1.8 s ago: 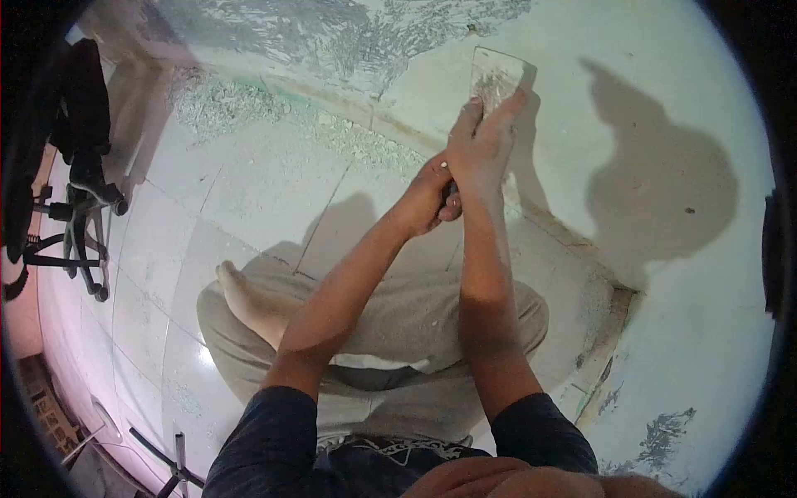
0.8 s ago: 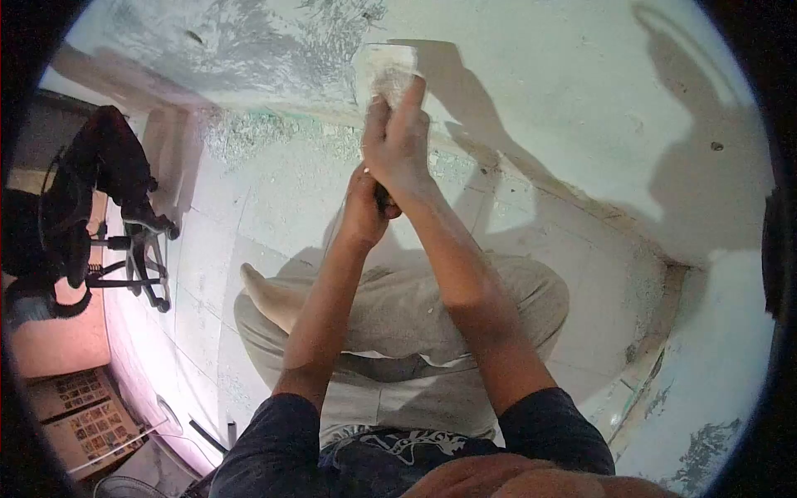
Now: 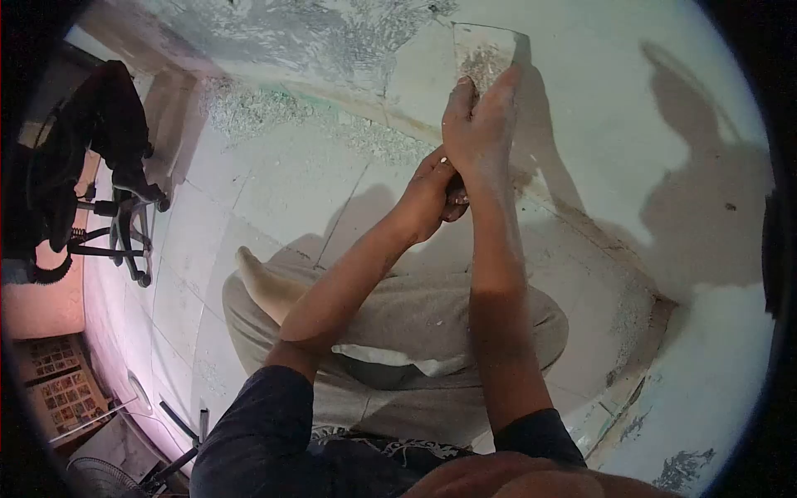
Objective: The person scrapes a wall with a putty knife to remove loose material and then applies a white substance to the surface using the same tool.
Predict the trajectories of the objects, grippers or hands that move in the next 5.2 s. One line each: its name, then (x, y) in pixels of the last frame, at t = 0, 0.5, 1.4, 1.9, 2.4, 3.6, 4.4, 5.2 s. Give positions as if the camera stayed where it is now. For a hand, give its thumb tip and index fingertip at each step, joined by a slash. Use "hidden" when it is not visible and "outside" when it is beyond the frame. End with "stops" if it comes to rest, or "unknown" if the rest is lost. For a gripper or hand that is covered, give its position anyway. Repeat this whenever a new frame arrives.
metal putty knife with dark handle: (481, 77) (437, 51) (472, 74) (383, 206) (416, 247) hidden outside hidden
left hand: (462, 153)/(473, 166) (434, 136)/(448, 160) (444, 146)/(454, 164) (439, 276)/(427, 257) (445, 331)/(429, 306) (442, 339)/(438, 319) (445, 331)/(438, 314) (445, 332)/(436, 317)
right hand: (470, 80)/(497, 67) (429, 65)/(455, 47) (460, 80)/(486, 69) (390, 205)/(387, 180) (431, 268)/(430, 245) unknown

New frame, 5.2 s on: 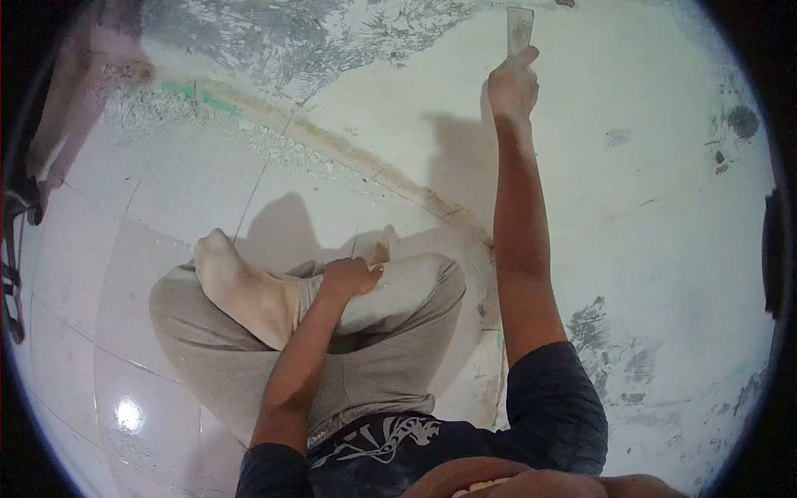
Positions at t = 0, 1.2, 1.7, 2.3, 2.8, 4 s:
metal putty knife with dark handle: (518, 45) (273, 201) (496, 55) (502, 38) (454, 94) (510, 34)
left hand: (380, 270)/(359, 271) (377, 268)/(370, 252) (369, 253)/(366, 251) (377, 264)/(370, 259) stops
right hand: (509, 66)/(524, 57) (282, 203)/(280, 176) (480, 74)/(507, 64) (492, 59)/(509, 50) (430, 110)/(443, 105) (497, 51)/(516, 38)

